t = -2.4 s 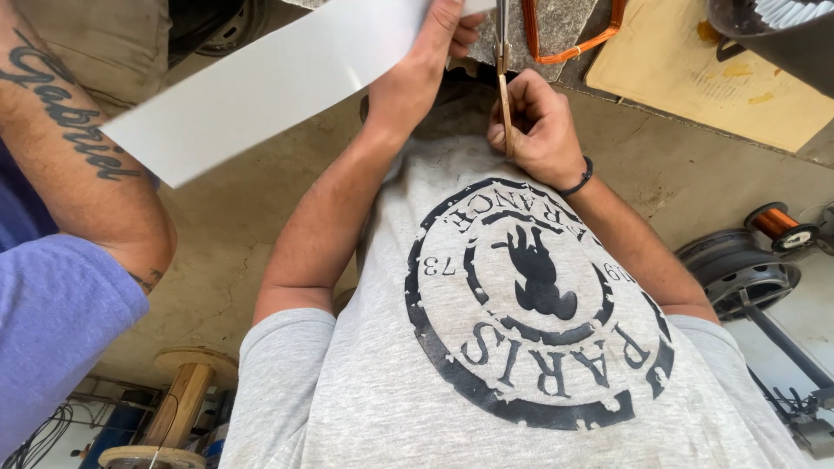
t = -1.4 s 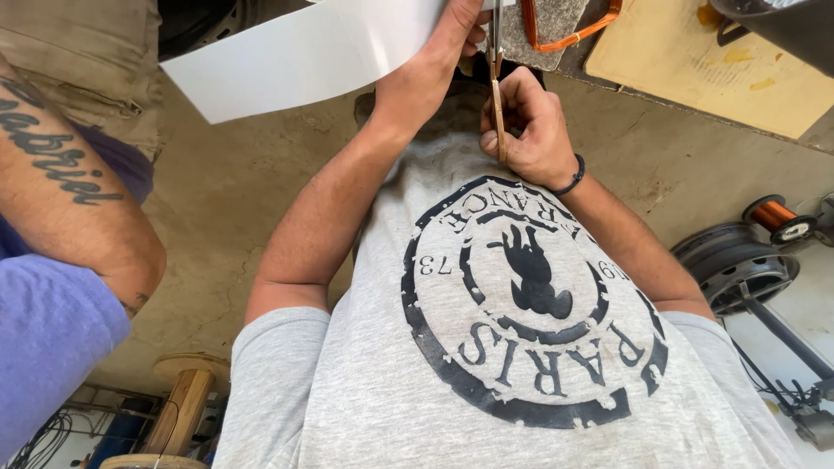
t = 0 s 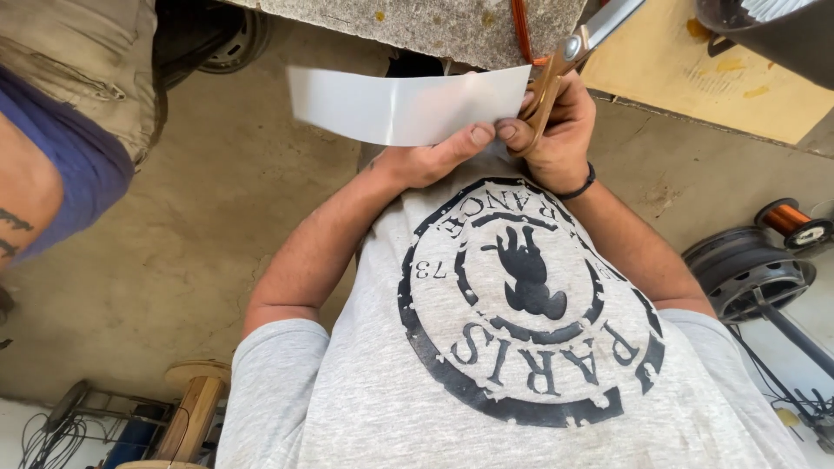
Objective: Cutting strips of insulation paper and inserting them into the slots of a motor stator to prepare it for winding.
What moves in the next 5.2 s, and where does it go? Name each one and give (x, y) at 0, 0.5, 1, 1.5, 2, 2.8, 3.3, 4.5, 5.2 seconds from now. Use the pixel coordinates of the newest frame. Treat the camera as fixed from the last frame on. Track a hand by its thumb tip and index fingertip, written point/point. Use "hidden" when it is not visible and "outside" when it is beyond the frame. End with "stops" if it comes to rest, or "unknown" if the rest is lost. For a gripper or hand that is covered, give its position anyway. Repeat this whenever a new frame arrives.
white insulation paper sheet: (407, 109) outside (348, 83) (355, 48) (357, 60) (292, 149) (320, 134) (326, 150) (308, 128)
gold-handled scissors: (567, 59) (827, 221) outside outside outside (503, 75) (480, 67) (490, 66) (489, 66)
motor stator in dark steel housing: (775, 29) (775, 29) (787, 11) outside outside outside stops
left hand: (474, 103)/(517, 93) outside outside (395, 5)/outside (397, 4)/outside (406, 53)/(429, 47) (431, 39)/(430, 11) (446, 45)/(442, 21) (424, 43)/(432, 51)
right hand: (503, 126)/(535, 100) (788, 225)/outside outside (769, 46)/outside (832, 33)/outside (507, 161)/(510, 103) (482, 153)/(485, 101) (483, 148)/(502, 113) (488, 139)/(508, 118)

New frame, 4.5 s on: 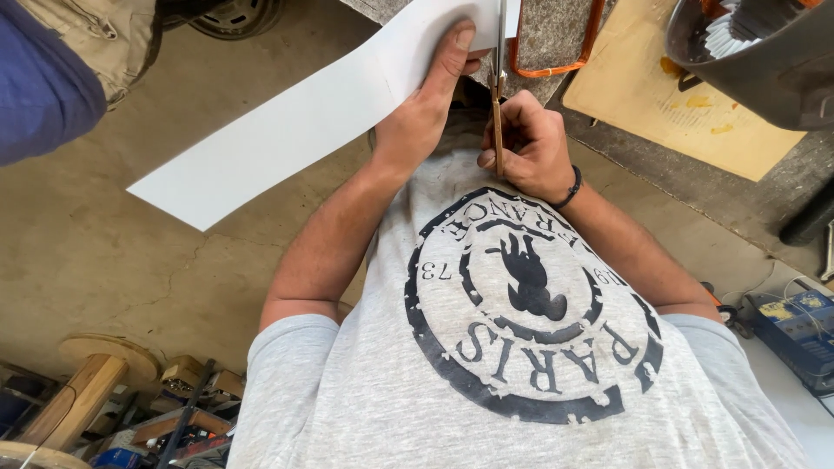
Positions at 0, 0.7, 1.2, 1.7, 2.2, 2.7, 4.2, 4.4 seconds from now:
white insulation paper sheet: (326, 113) (315, 85) (330, 73) (327, 76) (327, 98) (324, 89) (358, 107) (375, 105)
gold-handled scissors: (498, 81) (496, 81) (495, 84) (498, 84) (499, 80) (497, 78) (585, 66) (583, 57)
left hand: (467, 44)/(468, 22) (450, 33)/(453, 46) (475, 28)/(486, 49) (477, 29)/(486, 35) (481, 42)/(491, 39) (474, 35)/(486, 44) (493, 129)/(510, 121) (492, 126)/(487, 126)
right hand: (475, 155)/(498, 129) (481, 149)/(502, 134) (479, 156)/(498, 129) (482, 159)/(499, 129) (478, 150)/(502, 129) (478, 145)/(506, 132) (510, 135)/(545, 102) (518, 131)/(546, 97)

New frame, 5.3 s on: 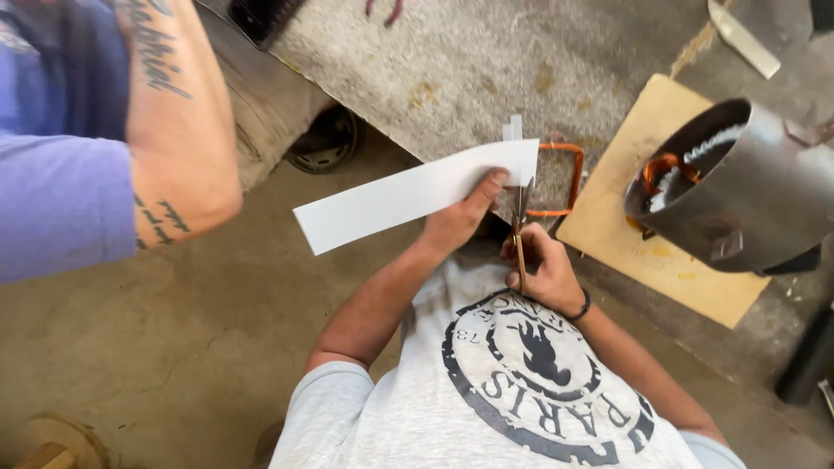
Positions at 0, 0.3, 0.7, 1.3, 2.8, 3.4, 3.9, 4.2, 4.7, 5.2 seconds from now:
white insulation paper sheet: (417, 193) (435, 179) (425, 186) (421, 188) (425, 208) (414, 205) (444, 211) (444, 206) (442, 201) (438, 195)
gold-handled scissors: (519, 228) (522, 210) (523, 211) (521, 205) (527, 214) (529, 207) (566, 190) (564, 178) (552, 176) (544, 166)
left hand: (506, 179)/(509, 186) (512, 174)/(510, 180) (511, 176)/(510, 184) (512, 177)/(513, 190) (512, 189)/(517, 183) (508, 196)/(511, 194) (511, 232)/(510, 222) (513, 223)/(509, 233) (506, 217)/(503, 226) (503, 211)/(495, 218)
right hand: (504, 282)/(509, 245) (505, 263)/(508, 235) (506, 259)/(511, 231) (502, 263)/(511, 237) (506, 262)/(519, 247) (508, 256)/(521, 245) (522, 235)/(540, 222) (525, 224)/(541, 215) (522, 216)/(536, 211) (519, 208)/(530, 205)

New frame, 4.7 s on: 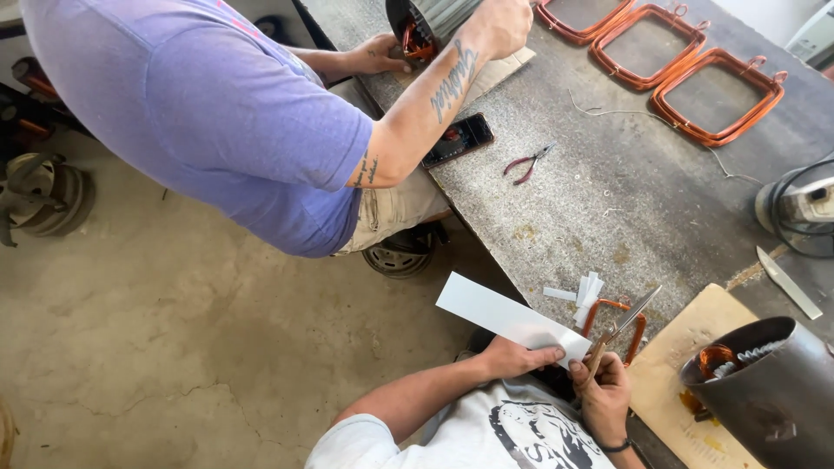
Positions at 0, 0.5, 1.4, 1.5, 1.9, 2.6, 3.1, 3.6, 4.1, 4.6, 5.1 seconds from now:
white insulation paper sheet: (512, 320) (510, 315) (521, 314) (520, 312) (522, 310) (509, 284) (520, 295) (521, 298) (517, 303) stops
gold-handled scissors: (609, 339) (602, 329) (636, 333) (636, 329) (636, 331) (587, 354) stops
left hand: (565, 353)/(558, 362) (562, 348)/(552, 353) (571, 342)/(565, 349) (569, 341)/(564, 350) (574, 345)/(562, 352) (580, 310)/(579, 316) (599, 324)/(594, 328) (598, 320)/(596, 319) (595, 324)/(594, 324) stops
right hand: (574, 364)/(587, 365) (572, 356)/(582, 358) (594, 352)/(602, 352) (593, 351)/(600, 351) (595, 352)/(604, 352) (564, 386)/(573, 367) (566, 393)/(575, 372) stops

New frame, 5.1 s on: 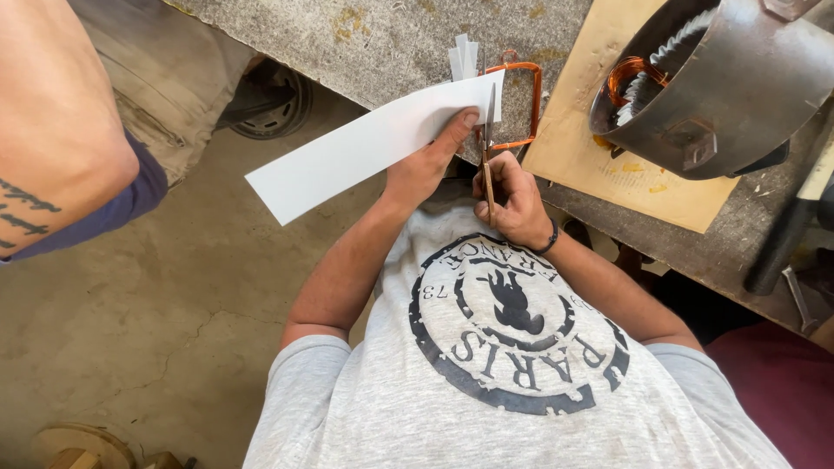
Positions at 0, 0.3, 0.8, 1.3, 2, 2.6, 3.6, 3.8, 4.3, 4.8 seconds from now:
gold-handled scissors: (486, 150) (485, 147) (484, 145) (480, 145) (522, 112) (488, 148) stops
left hand: (471, 116)/(474, 117) (470, 120)/(475, 113) (469, 120)/(472, 115) (463, 122)/(464, 131) (465, 155)/(466, 148) (463, 121)/(474, 130) (464, 120)/(473, 117) stops
right hand: (472, 210)/(477, 177) (470, 207)/(477, 181) (465, 200)/(476, 184) (468, 193)/(478, 184) (492, 179)/(503, 155) (479, 205)/(486, 180) (474, 206)/(481, 180) (474, 212)/(477, 178) (473, 213)/(477, 179) (468, 204)/(479, 184)

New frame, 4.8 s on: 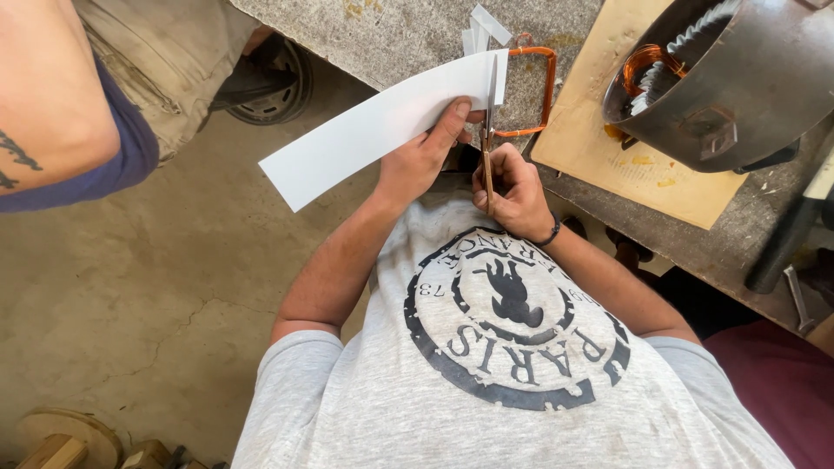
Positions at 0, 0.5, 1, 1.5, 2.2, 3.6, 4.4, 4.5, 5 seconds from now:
white insulation paper sheet: (378, 126) (382, 92) (353, 82) (376, 93) (380, 97) (388, 134) (373, 82) (374, 77) (390, 102)
gold-handled scissors: (487, 135) (480, 119) (467, 127) (476, 128) (478, 127) (514, 100) (504, 116) (486, 134) (488, 135)
left hand: (473, 110)/(484, 103) (457, 91)/(463, 93) (444, 75)/(444, 78) (470, 87)/(470, 95) (469, 95)/(473, 110) (468, 162)/(472, 144) (450, 78)/(458, 99) (452, 71)/(460, 88) (462, 96)/(473, 105)
right hand: (469, 196)/(480, 175) (470, 170)/(485, 170) (463, 188)/(470, 172) (463, 185)/(468, 164) (460, 184)/(470, 167) (477, 157)/(491, 138) (489, 167)/(489, 141) (476, 186)/(477, 156) (477, 193)/(485, 172)

